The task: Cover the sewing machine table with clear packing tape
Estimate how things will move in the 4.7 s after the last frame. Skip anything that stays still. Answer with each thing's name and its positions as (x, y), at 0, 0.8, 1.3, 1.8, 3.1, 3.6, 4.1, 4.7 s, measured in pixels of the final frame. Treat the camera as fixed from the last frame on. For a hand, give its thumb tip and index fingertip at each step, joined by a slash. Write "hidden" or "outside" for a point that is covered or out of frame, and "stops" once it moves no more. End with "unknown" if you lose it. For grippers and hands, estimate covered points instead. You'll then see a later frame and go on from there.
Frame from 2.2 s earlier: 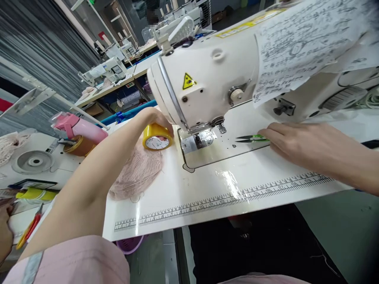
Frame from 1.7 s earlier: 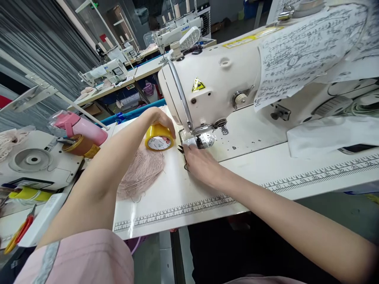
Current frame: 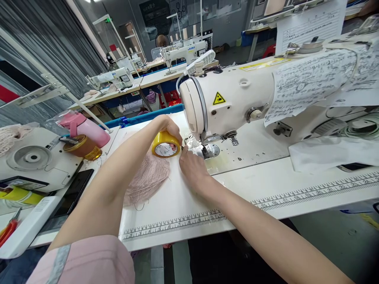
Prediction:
yellowish packing tape roll: (166, 144) (166, 144) (162, 143) (140, 118) hidden hidden outside outside
green thread snips: (182, 148) (180, 142) (179, 139) (234, 163) (274, 162) stops
left hand: (183, 148)/(178, 145) (182, 148)/(177, 148) (176, 141)/(177, 140) (146, 94)/(147, 93) unknown
right hand: (191, 158)/(186, 146) (187, 151)/(185, 143) (187, 148)/(183, 136) (248, 171)/(233, 158) (167, 167)/(180, 147) (171, 181)/(180, 157) (203, 197)/(200, 166) (257, 213)/(234, 190)

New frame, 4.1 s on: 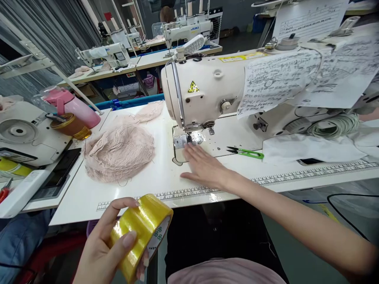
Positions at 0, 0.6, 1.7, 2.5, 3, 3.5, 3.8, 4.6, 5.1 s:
yellowish packing tape roll: (142, 235) (178, 241) (212, 259) (170, 252) (133, 186) (143, 170) (146, 169) stops
left hand: (145, 220)/(131, 207) (189, 227)/(171, 211) outside/(196, 206) (174, 235)/(166, 198) (149, 169)/(142, 166) (165, 155)/(155, 156) (168, 155)/(158, 155) stops
right hand: (178, 177)/(181, 152) (215, 189)/(205, 173) (217, 234)/(232, 250) (231, 192)/(245, 209) (233, 150)/(246, 164) (226, 150)/(236, 161) stops

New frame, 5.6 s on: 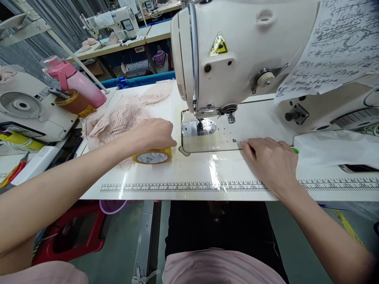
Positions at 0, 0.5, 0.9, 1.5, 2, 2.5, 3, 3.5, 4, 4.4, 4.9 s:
right hand: (247, 142)/(253, 157) (247, 143)/(253, 157) (248, 142)/(251, 154) (248, 142)/(251, 155) (248, 142)/(251, 155) (248, 142)/(251, 155) (249, 143)/(250, 155) (249, 143)/(252, 155) (264, 143)/(265, 149) (216, 176)/(223, 148) (224, 170)/(244, 145)

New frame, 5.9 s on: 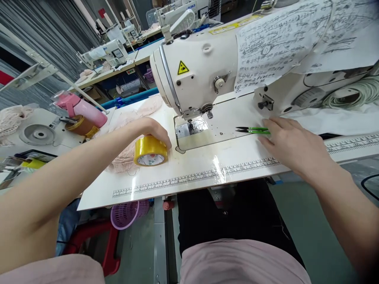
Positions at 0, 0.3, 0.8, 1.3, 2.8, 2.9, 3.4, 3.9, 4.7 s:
yellowish packing tape roll: (151, 151) (151, 153) (151, 152) hidden (151, 153) (150, 153) (150, 153) (150, 153) (136, 157)
green thread snips: (255, 130) (250, 130) (244, 126) (187, 168) (174, 158) (174, 157) (173, 158) (173, 153) (190, 145)
right hand: (263, 134)/(263, 122) (272, 134)/(261, 133) (259, 133)/(247, 126) (191, 172)/(185, 157) (184, 168)/(178, 153) (183, 166)/(178, 151) (181, 165)/(179, 152) (184, 162)/(178, 148) (193, 149)/(195, 142)

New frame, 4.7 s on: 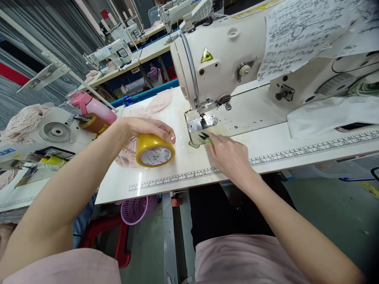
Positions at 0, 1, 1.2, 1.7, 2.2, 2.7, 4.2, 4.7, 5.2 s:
yellowish packing tape roll: (155, 151) (155, 274) (161, 274) (183, 257) (225, 250) (241, 245) (218, 233) (204, 241) (212, 241)
green thread snips: (206, 139) (273, 134) stops
left hand: (172, 144)/(172, 144) outside/(164, 256) outside/(170, 258) (187, 264)/(191, 237) (239, 242)/(231, 228) (249, 233)/(240, 219) (224, 233)/(221, 222) (207, 241)/(207, 230) unknown
right hand: (209, 143)/(210, 136) (183, 178)/(183, 153) (185, 165)/(184, 144) (192, 179)/(191, 154) (223, 213)/(240, 217) (236, 207)/(246, 217) (206, 185)/(194, 161) (189, 209)/(184, 174) (193, 168)/(200, 143)

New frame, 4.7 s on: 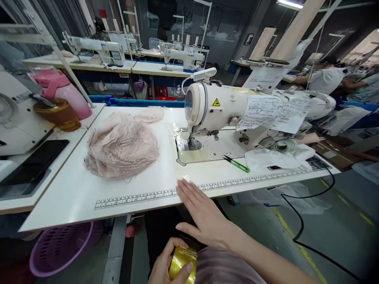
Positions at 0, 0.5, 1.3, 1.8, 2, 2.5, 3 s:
yellowish packing tape roll: (184, 264) (195, 260) (219, 251) (226, 253) (223, 250) (225, 249) (217, 254)
right hand: (177, 226)/(174, 188) (184, 183)/(189, 161) (233, 230)/(221, 213) (225, 232)/(213, 224) (223, 236)/(215, 233) (225, 247)/(221, 244) (214, 245)/(206, 245)

